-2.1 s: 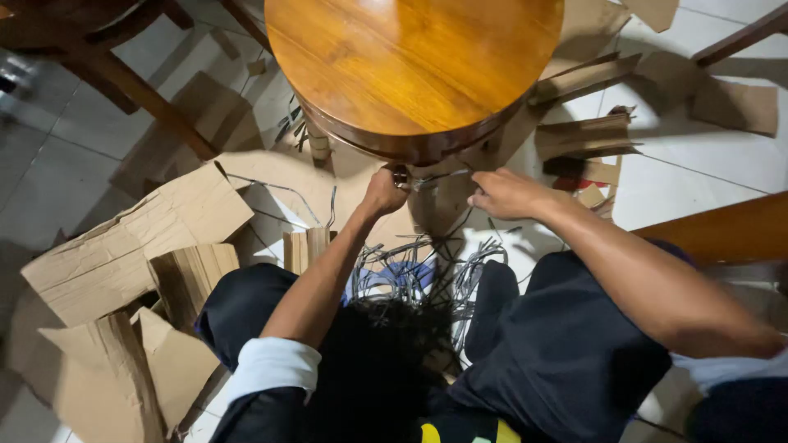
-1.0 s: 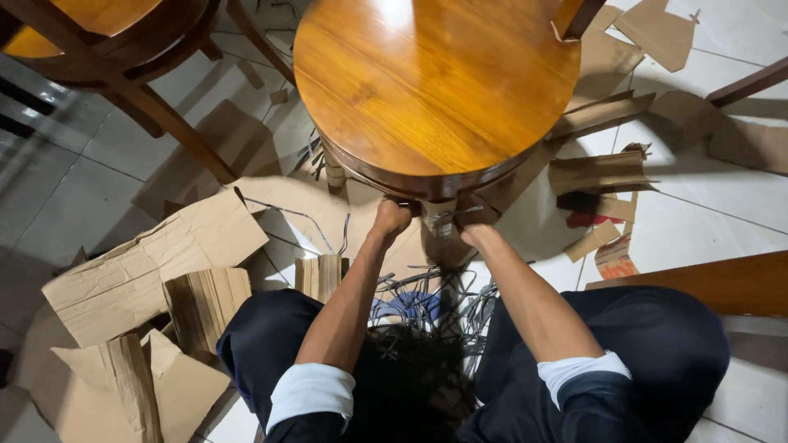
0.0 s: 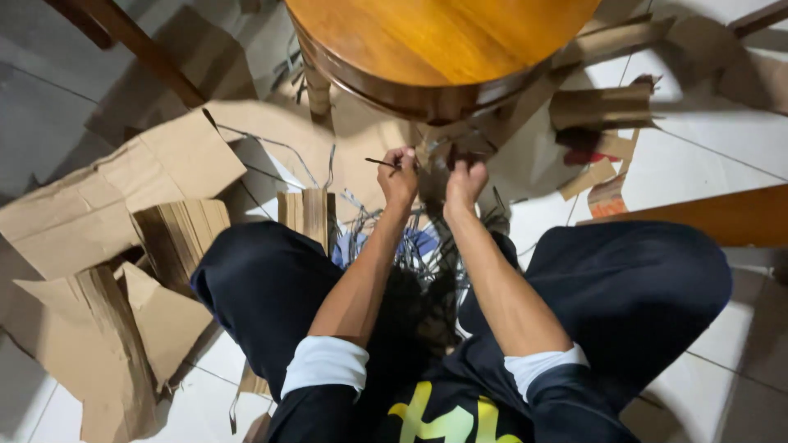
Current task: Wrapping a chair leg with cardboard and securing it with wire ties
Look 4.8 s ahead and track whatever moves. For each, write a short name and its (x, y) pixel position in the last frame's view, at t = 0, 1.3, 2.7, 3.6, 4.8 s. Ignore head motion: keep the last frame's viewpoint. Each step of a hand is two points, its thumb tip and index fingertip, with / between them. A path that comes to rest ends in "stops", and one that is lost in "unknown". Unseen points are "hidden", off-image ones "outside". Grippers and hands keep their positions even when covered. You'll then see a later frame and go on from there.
left hand: (410, 152)/(412, 154) (414, 161)/(414, 160) (429, 184)/(430, 182) (430, 191)/(431, 185) (431, 181)/(428, 180)
right hand: (458, 152)/(466, 152) (435, 166)/(434, 168) (426, 165)/(426, 163) (427, 164)/(428, 162) (421, 169)/(418, 163)

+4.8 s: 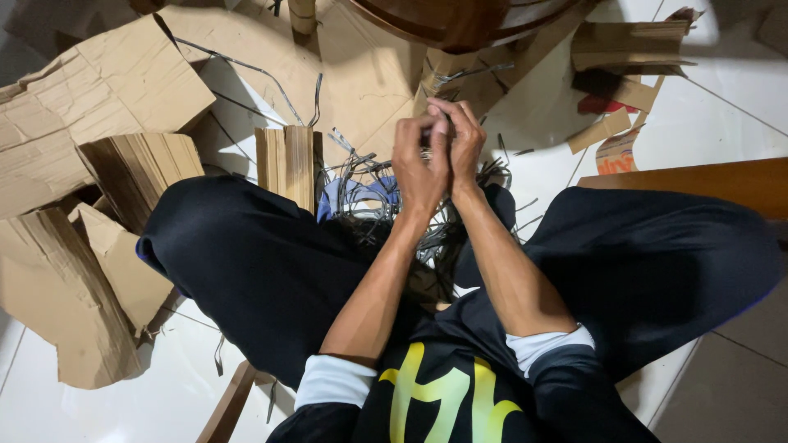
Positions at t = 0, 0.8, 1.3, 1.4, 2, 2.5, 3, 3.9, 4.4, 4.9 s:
grey tie strip: (435, 116) (447, 114) (439, 113) (438, 118) (447, 106) (446, 117) (457, 110) (449, 111) (440, 102) (438, 104)
left hand: (445, 125)/(442, 123) (430, 100)/(424, 93) (425, 106)/(411, 94) (423, 109)/(416, 101) (442, 101)/(435, 98) (445, 111)/(438, 110) (451, 109)/(446, 107) (450, 107)/(445, 103) (441, 105)/(438, 100) (447, 110)/(442, 107)
right hand: (432, 109)/(429, 101) (436, 107)/(427, 105) (462, 107)/(474, 98) (474, 110)/(482, 107) (464, 111)/(469, 113) (483, 113)/(488, 113) (451, 118)/(453, 119) (458, 112)/(457, 110) (445, 97)/(449, 97) (452, 101)/(448, 102)

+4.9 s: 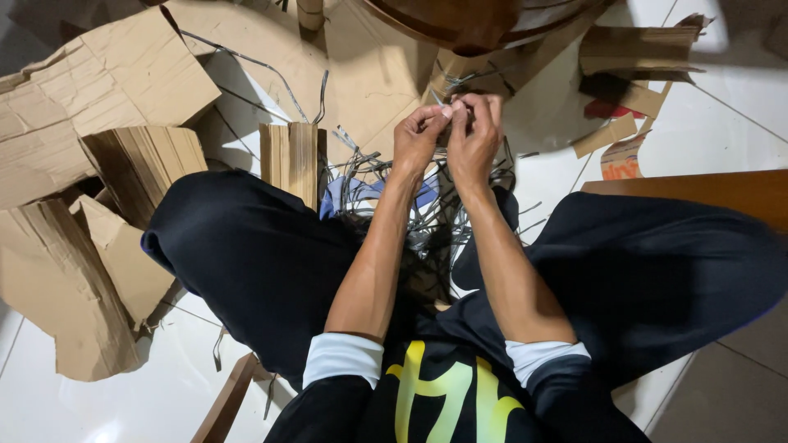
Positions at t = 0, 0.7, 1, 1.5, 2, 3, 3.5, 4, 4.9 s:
left hand: (455, 110)/(450, 108) (456, 108)/(449, 102) (455, 109)/(449, 102) (458, 115)/(453, 110) (454, 114)/(452, 110) (432, 94)/(428, 91) (431, 91)/(427, 91) (426, 94)/(421, 98) (446, 102)/(447, 104)
right hand: (460, 102)/(456, 102) (455, 115)/(457, 110) (457, 113)/(457, 104) (462, 116)/(463, 109) (460, 114)/(464, 113) (459, 110)/(459, 106) (463, 98)/(454, 102) (461, 100)/(453, 110) (442, 116)/(436, 121)

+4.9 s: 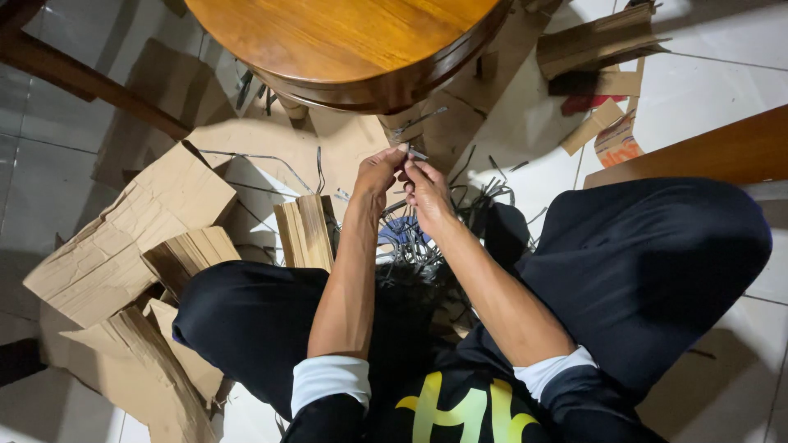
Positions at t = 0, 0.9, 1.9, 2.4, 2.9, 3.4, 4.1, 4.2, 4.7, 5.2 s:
grey tie strip: (412, 153) (411, 146) (409, 147) (405, 146) (406, 138) hidden hidden hidden hidden hidden
left hand: (412, 147)/(414, 148) (407, 153)/(405, 149) (403, 152)/(403, 151) (392, 151)/(392, 147) (361, 176)/(347, 157) (95, 421)/(84, 417) (167, 415)/(160, 411) (170, 403)/(166, 399) (191, 359)/(188, 354) (262, 303)/(265, 295)
right hand: (406, 161)/(404, 166) (414, 153)/(413, 155) (412, 144)/(410, 152) (422, 142)/(419, 148) (432, 156)/(423, 169) (37, 366)/(53, 370) outside outside (122, 429)/(138, 408) (178, 347)/(188, 329)

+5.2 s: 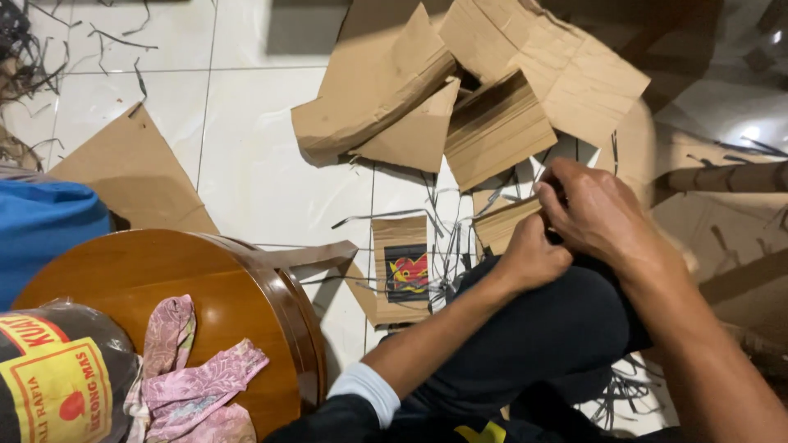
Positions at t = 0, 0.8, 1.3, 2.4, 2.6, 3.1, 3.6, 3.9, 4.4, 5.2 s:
cardboard piece with red and black print: (401, 271) (412, 275) (436, 268) (426, 228) (416, 224) (367, 211) (402, 205) stops
long grey tie strip: hidden hidden hidden hidden hidden hidden (463, 241) (499, 199) outside outside
left hand: (567, 247)/(568, 243) (402, 238)/(377, 223) (445, 186)/(449, 175) (471, 236)/(476, 224) (461, 250)/(464, 216) (461, 227)/(430, 191) (463, 256)/(457, 255) (511, 214)/(497, 212) outside outside
right hand: (541, 190)/(553, 191) (551, 197)/(562, 196) (557, 191)/(566, 199) (562, 192)/(567, 195) (568, 193)/(575, 200) (577, 198)/(583, 203) (600, 199)/(601, 206) (721, 304)/(721, 303) outside outside

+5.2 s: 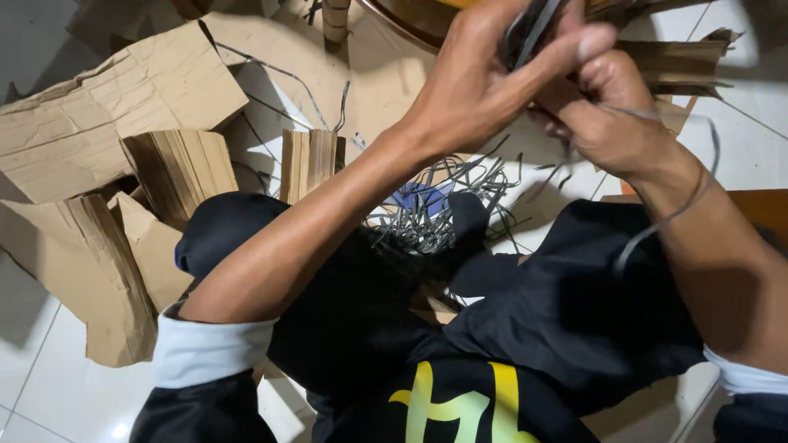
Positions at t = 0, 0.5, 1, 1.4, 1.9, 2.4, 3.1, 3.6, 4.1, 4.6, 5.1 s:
long grey tie strip: (603, 108) (457, 140) (496, 146) (522, 161) (499, 158) (435, 145) (471, 133) (492, 113) (480, 132) (460, 141) (430, 99)
left hand: (593, 38)/(570, 40) (417, 132)/(414, 132) (413, 130)/(412, 130) (437, 130)/(432, 125) (422, 135)/(427, 132) (431, 132)/(431, 125) (378, 93)/(385, 90) (412, 86)/(419, 80) (431, 92)/(436, 92) (428, 121)/(424, 120) (412, 105)/(413, 110)
right hand: (532, 85)/(543, 108) (501, 143)/(507, 150) (504, 154)/(504, 159) (525, 168)/(525, 159) (480, 152)/(492, 131) (437, 132)/(422, 143) (494, 135)/(492, 136) (497, 114)/(499, 113) (481, 123)/(481, 126) (469, 115)/(475, 110) (481, 123)/(482, 119)

